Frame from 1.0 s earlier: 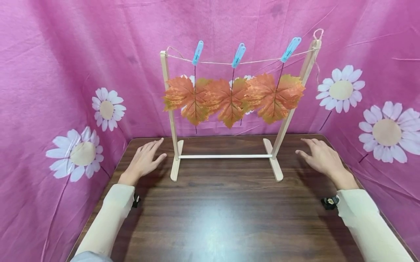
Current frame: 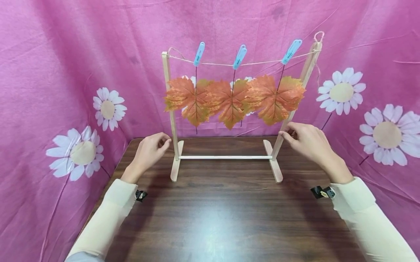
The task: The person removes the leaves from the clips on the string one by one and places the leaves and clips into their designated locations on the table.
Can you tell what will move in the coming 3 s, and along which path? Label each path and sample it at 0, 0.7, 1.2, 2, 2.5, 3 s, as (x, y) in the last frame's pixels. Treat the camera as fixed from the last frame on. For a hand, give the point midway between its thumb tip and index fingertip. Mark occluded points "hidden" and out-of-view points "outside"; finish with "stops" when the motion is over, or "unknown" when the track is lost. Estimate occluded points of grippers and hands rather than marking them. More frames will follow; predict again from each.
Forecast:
left hand: (172, 141) (175, 133) (181, 127) (189, 108) (189, 95) (194, 77)
right hand: (289, 135) (272, 124) (264, 119) (241, 103) (227, 83) (213, 61)

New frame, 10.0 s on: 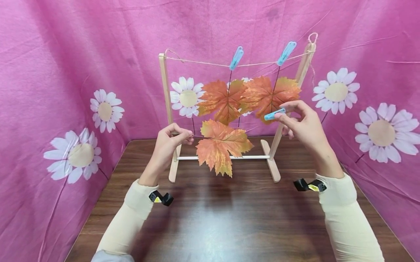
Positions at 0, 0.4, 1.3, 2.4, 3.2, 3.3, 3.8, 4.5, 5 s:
orange artificial leaf: (221, 146) (221, 150) (218, 158) (219, 173) (216, 183) stops
light blue clothespin: (274, 114) (280, 119) (290, 130) (295, 135) (294, 140) (294, 141) (290, 142) (286, 148) (287, 150)
left hand: (192, 133) (192, 139) (190, 151) (193, 167) (191, 178) (191, 179) (194, 184) (193, 186) (192, 188)
right hand: (284, 110) (288, 120) (296, 132) (301, 137) (299, 141) (299, 142) (295, 143) (292, 150) (293, 152)

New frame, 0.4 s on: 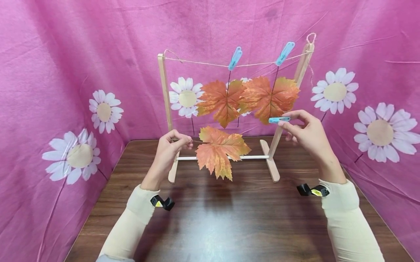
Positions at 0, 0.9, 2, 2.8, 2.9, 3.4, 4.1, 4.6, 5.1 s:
orange artificial leaf: (220, 151) (217, 158) (218, 173) (215, 183) stops
light blue clothespin: (279, 119) (289, 130) (294, 135) (293, 140) (293, 141) (289, 142) (286, 148) (286, 150) (287, 151)
left hand: (191, 140) (189, 151) (192, 168) (190, 178) (190, 179) (193, 184) (193, 187) stops
right hand: (287, 120) (295, 132) (300, 137) (298, 141) (298, 142) (294, 143) (291, 149) (292, 152) (293, 153)

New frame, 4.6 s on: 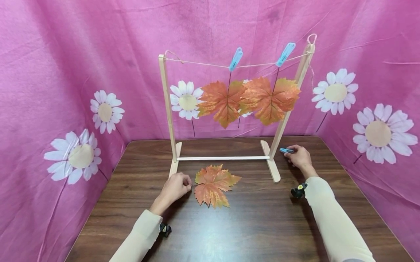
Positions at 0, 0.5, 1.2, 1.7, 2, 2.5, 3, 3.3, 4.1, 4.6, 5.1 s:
left hand: (192, 189) (192, 189) (194, 188) (194, 189) (193, 187) (192, 179) (193, 172) (193, 164) (197, 151) (201, 143) (206, 136)
right hand: (293, 152) (294, 154) (294, 154) (294, 153) (294, 153) (299, 146) (298, 141) (294, 139) (283, 130) (274, 126) (266, 123)

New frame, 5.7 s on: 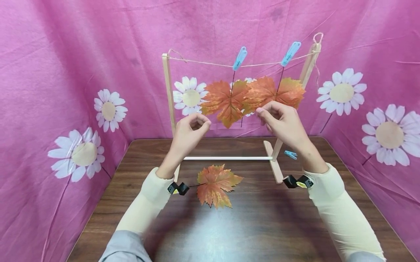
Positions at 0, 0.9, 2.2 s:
left hand: (213, 123) (227, 97) (235, 70)
right hand: (263, 112) (253, 83) (247, 42)

